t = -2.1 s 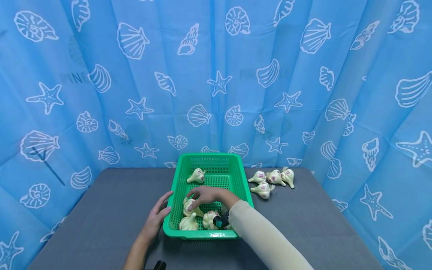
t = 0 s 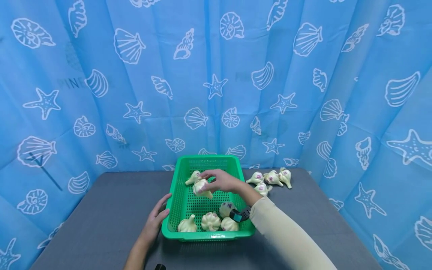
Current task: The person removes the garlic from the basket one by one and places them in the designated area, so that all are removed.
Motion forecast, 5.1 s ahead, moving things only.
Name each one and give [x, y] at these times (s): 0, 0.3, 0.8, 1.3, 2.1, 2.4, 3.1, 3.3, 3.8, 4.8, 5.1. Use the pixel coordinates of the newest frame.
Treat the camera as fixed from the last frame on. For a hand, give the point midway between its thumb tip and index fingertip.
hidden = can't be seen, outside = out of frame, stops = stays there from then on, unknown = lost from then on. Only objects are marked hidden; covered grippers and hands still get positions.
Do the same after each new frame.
white garlic bulb: [202, 188] [208, 183] [222, 172] [237, 164] [262, 170] [270, 176] [275, 185] [275, 186] [278, 188] [276, 191] [277, 192]
right hand: [204, 184] [211, 179] [226, 169] [242, 161] [266, 166] [273, 171] [279, 181] [280, 182] [282, 185] stops

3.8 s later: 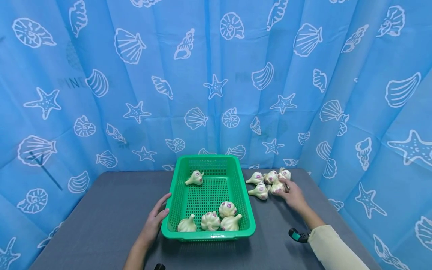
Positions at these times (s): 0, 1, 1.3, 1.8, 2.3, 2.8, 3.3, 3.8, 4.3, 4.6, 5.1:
right hand: [282, 185] [282, 187] [283, 187] [282, 177] [270, 162] [250, 156] [236, 156] [223, 159] [211, 168] [206, 172] [200, 178]

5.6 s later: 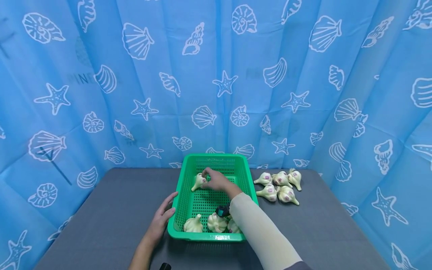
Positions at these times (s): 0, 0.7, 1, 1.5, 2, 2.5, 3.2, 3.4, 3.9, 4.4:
white garlic bulb: [200, 181] [199, 190] [200, 191] [206, 186] [215, 172] [227, 164] [244, 166] [250, 168] [266, 173] [287, 178]
right hand: [205, 181] [202, 186] [202, 188] [209, 184] [220, 170] [232, 163] [249, 165] [255, 167] [272, 173] [293, 177]

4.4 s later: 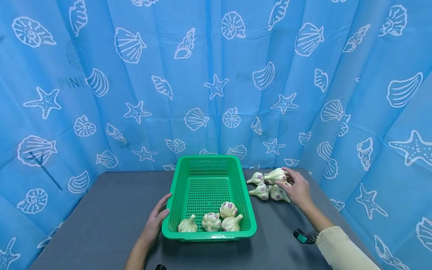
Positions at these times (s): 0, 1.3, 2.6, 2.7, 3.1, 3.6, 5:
white garlic bulb: [277, 176] [297, 187] [298, 194] stops
right hand: [283, 176] [303, 187] [306, 192] [306, 192] [304, 192] [291, 189] [243, 184]

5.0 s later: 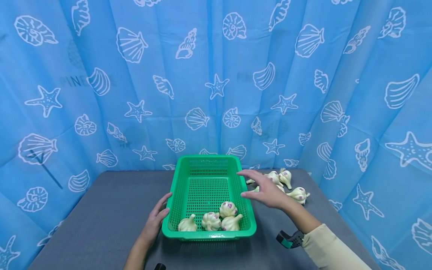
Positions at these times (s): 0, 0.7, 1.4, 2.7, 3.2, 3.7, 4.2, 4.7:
white garlic bulb: [227, 209] [227, 209] [227, 209] [214, 207] [213, 199] [216, 186] [226, 183] [238, 179]
right hand: [243, 184] [223, 197] [219, 204] [213, 206] [212, 198] [218, 186] [228, 182] [242, 178]

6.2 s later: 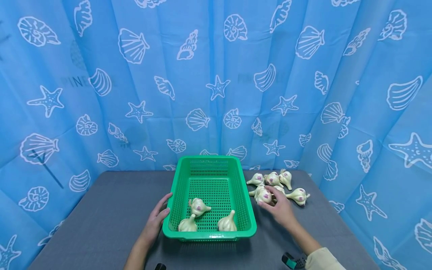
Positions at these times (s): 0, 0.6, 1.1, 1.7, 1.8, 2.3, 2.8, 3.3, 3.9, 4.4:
white garlic bulb: [263, 196] [261, 204] stops
right hand: [266, 194] [264, 203] [263, 203] [267, 203] [269, 203] [273, 199] [270, 186] [259, 174] [238, 167] [221, 169]

